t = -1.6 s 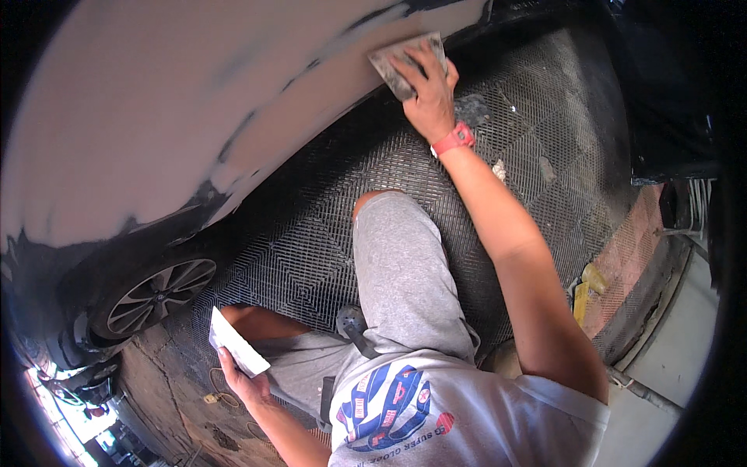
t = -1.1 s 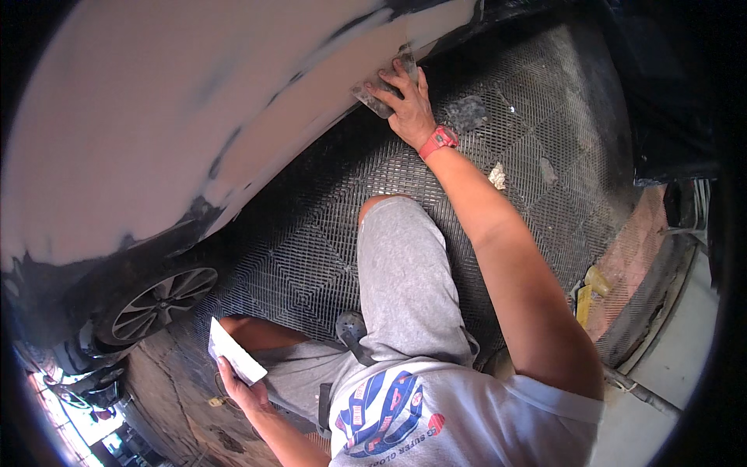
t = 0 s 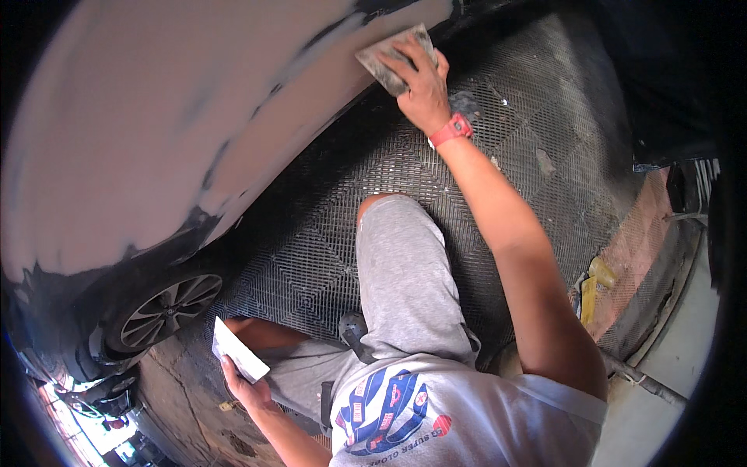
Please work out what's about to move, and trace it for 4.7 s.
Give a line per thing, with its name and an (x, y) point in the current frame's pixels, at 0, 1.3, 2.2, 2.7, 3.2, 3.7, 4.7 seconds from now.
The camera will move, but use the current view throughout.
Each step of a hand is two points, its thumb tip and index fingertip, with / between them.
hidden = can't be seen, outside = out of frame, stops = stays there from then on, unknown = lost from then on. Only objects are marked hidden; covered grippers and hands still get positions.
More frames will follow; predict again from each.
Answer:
metal putty spreader: (399, 58) (373, 85) (405, 65) (383, 55) (419, 28) (408, 78) (315, 235)
metal putty spreader: (238, 350) (237, 351) (234, 353) (234, 352) (234, 353) (241, 331) (277, 236)
left hand: (222, 360)/(228, 345) (222, 360)/(226, 345) (218, 363)/(224, 349) (219, 362)/(225, 347) (218, 363)/(223, 348) (226, 341)/(230, 325) (256, 243)/(262, 225)
right hand: (407, 81)/(380, 57) (378, 101)/(352, 88) (410, 80)/(389, 63) (384, 71)/(366, 56) (416, 44)/(402, 28) (410, 96)/(398, 73) (332, 265)/(310, 219)

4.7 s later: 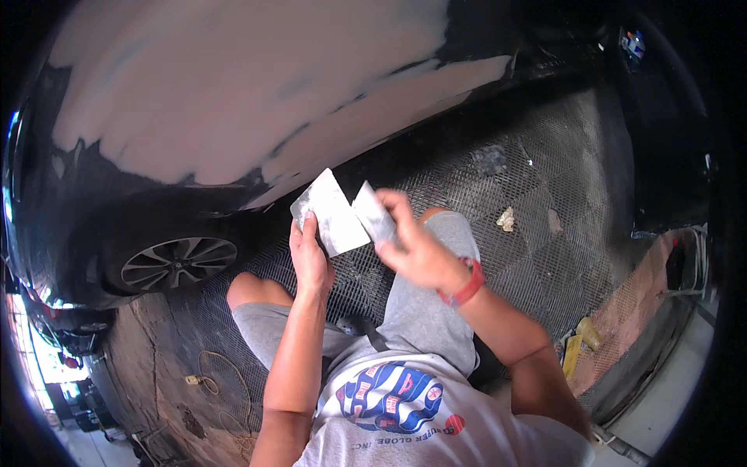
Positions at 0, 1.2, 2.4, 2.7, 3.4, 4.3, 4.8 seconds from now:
metal putty spreader: (373, 215) (383, 210) (339, 243) (351, 220) (326, 269) (362, 175) (337, 160)
metal putty spreader: (329, 214) (320, 250) (287, 229) (298, 253) (286, 251) (279, 261) (282, 262)
left hand: (310, 213)/(318, 201) (308, 238)/(315, 230) (277, 233)/(272, 225) (280, 250)/(295, 244) (273, 254)/(274, 241) (264, 259)/(273, 247) (265, 259)/(276, 247)
right hand: (379, 245)/(375, 201) (397, 224)/(383, 196) (353, 267)/(317, 261) (360, 229)/(346, 208) (343, 283)/(311, 266) (358, 188)/(362, 155) (343, 176)/(311, 162)

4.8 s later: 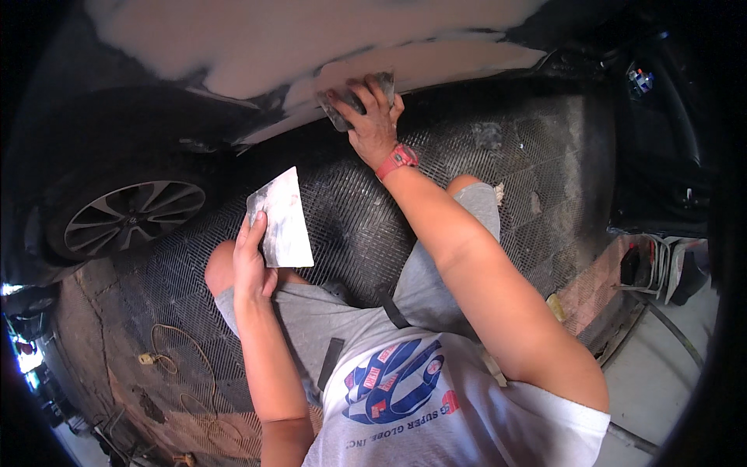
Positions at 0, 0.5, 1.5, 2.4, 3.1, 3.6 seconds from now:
metal putty spreader: (358, 100) (366, 96) (362, 81) (388, 74) (385, 105) (364, 85)
right hand: (358, 121)/(329, 98) (370, 119)/(339, 91) (364, 111)/(332, 76) (390, 100)/(365, 70) (386, 129)/(363, 106) (367, 108)/(341, 77)

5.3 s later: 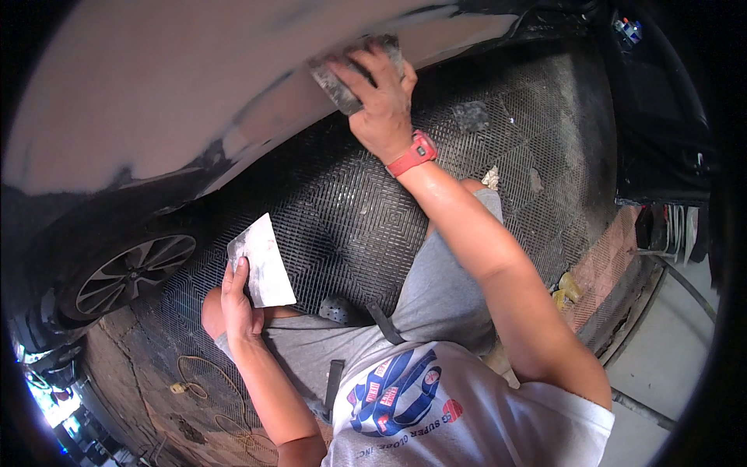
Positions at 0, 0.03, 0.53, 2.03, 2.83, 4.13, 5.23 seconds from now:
metal putty spreader: (357, 72) (354, 77) (415, 71) (389, 92) (388, 75) (440, 54) (459, 34)
metal putty spreader: (260, 262) (260, 262) (245, 307) (219, 357) (218, 358) (214, 349) (209, 352)
left hand: (242, 259)/(249, 246) (242, 259)/(249, 247) (225, 308)/(224, 287) (202, 349)/(207, 331) (201, 351)/(207, 332) (198, 345)/(202, 323) (194, 349)/(199, 329)
right hand: (361, 95)/(335, 67) (356, 101)/(329, 74) (414, 99)/(390, 66) (393, 111)/(369, 90) (392, 96)/(368, 72) (441, 79)/(424, 53) (461, 55)/(446, 29)

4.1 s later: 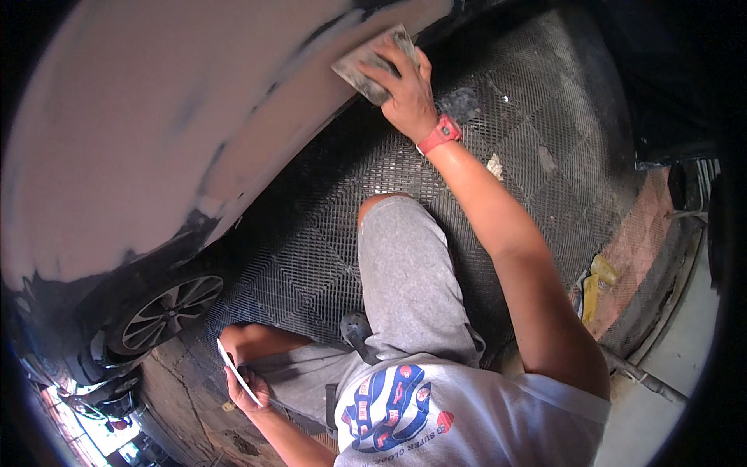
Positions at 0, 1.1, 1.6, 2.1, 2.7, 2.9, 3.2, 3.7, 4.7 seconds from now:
metal putty spreader: (377, 63) (392, 33) (401, 67) (369, 64) (411, 26) (402, 32) (406, 63) (384, 51) (403, 60)
right hand: (390, 87)/(358, 69) (404, 54)/(372, 34) (410, 86)/(384, 69) (381, 85)/(348, 67) (415, 40)/(397, 21) (408, 49)/(388, 31) (413, 81)/(390, 66) (394, 71)/(366, 53) (412, 75)/(386, 61)

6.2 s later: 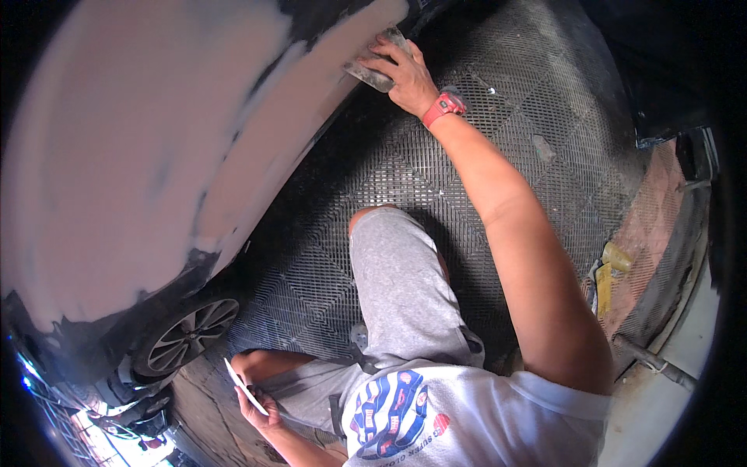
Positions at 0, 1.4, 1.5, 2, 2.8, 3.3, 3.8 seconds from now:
metal putty spreader: (379, 60) (302, 281) (305, 268) (326, 301) (291, 306) (296, 290) (179, 289)
metal putty spreader: (244, 385) (272, 289) (277, 295) (243, 295) (264, 297) (277, 298) (146, 312)
left hand: (235, 389)/(238, 377) (258, 299)/(259, 284) (265, 299)/(267, 283) (236, 303)/(238, 288) (251, 307)/(255, 294) (262, 302)/(265, 286) (143, 328)/(137, 307)
right hand: (382, 72)/(363, 62) (328, 292)/(291, 293) (328, 275)/(292, 266) (325, 298)/(317, 288) (316, 320)/(285, 324) (320, 292)/(277, 282) (222, 298)/(163, 297)

